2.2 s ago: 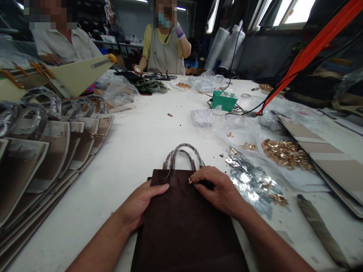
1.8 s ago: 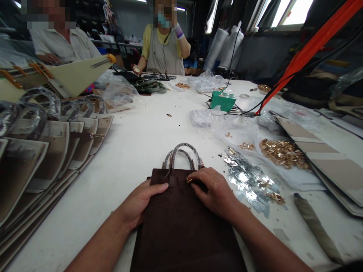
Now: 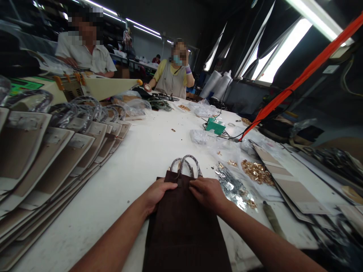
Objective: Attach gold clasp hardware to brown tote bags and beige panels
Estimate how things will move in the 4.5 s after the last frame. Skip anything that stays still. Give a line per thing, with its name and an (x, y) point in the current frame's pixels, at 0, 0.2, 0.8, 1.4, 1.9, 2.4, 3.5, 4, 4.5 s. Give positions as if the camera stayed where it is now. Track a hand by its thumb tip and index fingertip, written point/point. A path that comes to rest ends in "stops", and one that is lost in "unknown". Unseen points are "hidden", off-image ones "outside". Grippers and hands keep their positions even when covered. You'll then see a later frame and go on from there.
brown tote panel with strap and beige backing: (184, 225) (183, 225) (184, 227) (184, 227) (183, 228) (186, 218) hidden hidden (191, 210)
left hand: (180, 187)/(182, 184) (179, 187)/(181, 183) (180, 188)/(182, 185) (179, 188)/(182, 185) (179, 187)/(182, 184) (179, 181)/(176, 172) unknown
right hand: (192, 188)/(190, 186) (191, 187)/(192, 188) (195, 188)/(190, 187) (195, 188)/(190, 187) (192, 190)/(191, 191) (198, 195)/(198, 179) (232, 158)/(229, 156) (245, 170)/(241, 170) (223, 203)/(218, 193)

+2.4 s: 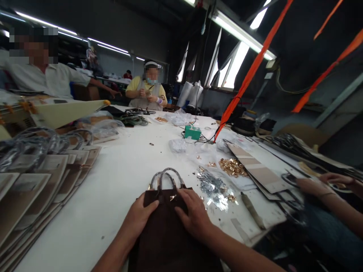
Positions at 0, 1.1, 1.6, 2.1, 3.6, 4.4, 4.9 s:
brown tote panel with strap and beige backing: (170, 236) hidden hidden (177, 225) (175, 218) (165, 259) (162, 269)
gold strap loop: hidden hidden hidden hidden hidden (171, 209) (163, 215)
right hand: (180, 207)/(177, 191) (210, 161)/(208, 159) (221, 170)/(219, 171) (206, 208)/(200, 199) (202, 168)/(201, 169) (173, 206)/(170, 208) (166, 219)/(164, 217)

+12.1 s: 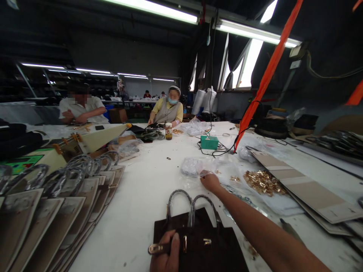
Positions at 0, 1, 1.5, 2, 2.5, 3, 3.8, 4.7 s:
brown tote panel with strap and beige backing: (196, 253) outside outside outside outside outside outside outside
gold turn-lock clasp: (207, 242) (197, 241) (201, 245) (195, 234) (194, 239) (204, 248) (206, 260) outside
gold strap loop: (185, 243) (178, 253) (176, 251) (174, 249) (172, 257) outside outside outside
gold strap loop: hidden hidden hidden hidden (221, 225) (235, 240) (238, 249) (242, 257)
left hand: (175, 234)/(179, 234) (176, 233)/(168, 214) (209, 226)/(212, 228) (207, 208)/(203, 212) (208, 227)/(203, 229) (222, 238)/(215, 239) (231, 252)/(226, 249) (241, 269)/(232, 260)
right hand: (202, 177)/(201, 177) (215, 259)/(211, 259) (212, 252)/(209, 254) (213, 234)/(210, 235) (224, 229)/(221, 228) (238, 246)/(234, 245) (243, 257)/(240, 258) (250, 270)/(246, 270)

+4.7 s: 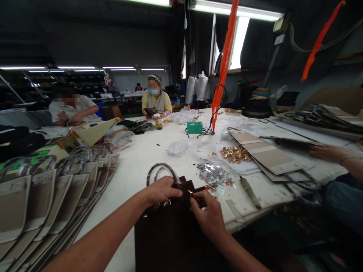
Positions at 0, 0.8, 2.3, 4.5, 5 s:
brown tote panel with strap and beige backing: (170, 237) (168, 246) (171, 240) hidden (80, 180)
right hand: (193, 199)/(192, 200) (190, 203)/(189, 205) (187, 199)/(188, 191) (166, 197)/(165, 197) (177, 163)/(177, 159)

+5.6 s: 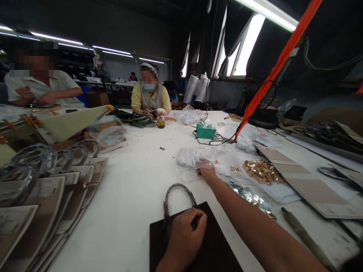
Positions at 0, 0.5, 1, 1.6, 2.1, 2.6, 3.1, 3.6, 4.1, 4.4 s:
thin white wrapping with gold hardware: (203, 164) (213, 215) (216, 231) (214, 229) (212, 230) (216, 227) (216, 214) (216, 213) stops
left hand: (206, 215)/(209, 220) (205, 206)/(211, 207) (215, 222)/(215, 213) (208, 219)/(209, 210) (212, 222)/(211, 210) (203, 213)/(203, 205) (190, 205)/(190, 199) (185, 205)/(185, 198) (181, 206)/(180, 196) (180, 206)/(179, 196)
right hand: (194, 159)/(197, 159) (219, 224)/(214, 206) (232, 234)/(224, 218) (226, 226)/(222, 212) (219, 227)/(215, 219) (232, 211)/(228, 207) (249, 188)/(245, 183) (258, 174)/(256, 168) (270, 162)/(270, 157) (283, 156)/(281, 152)

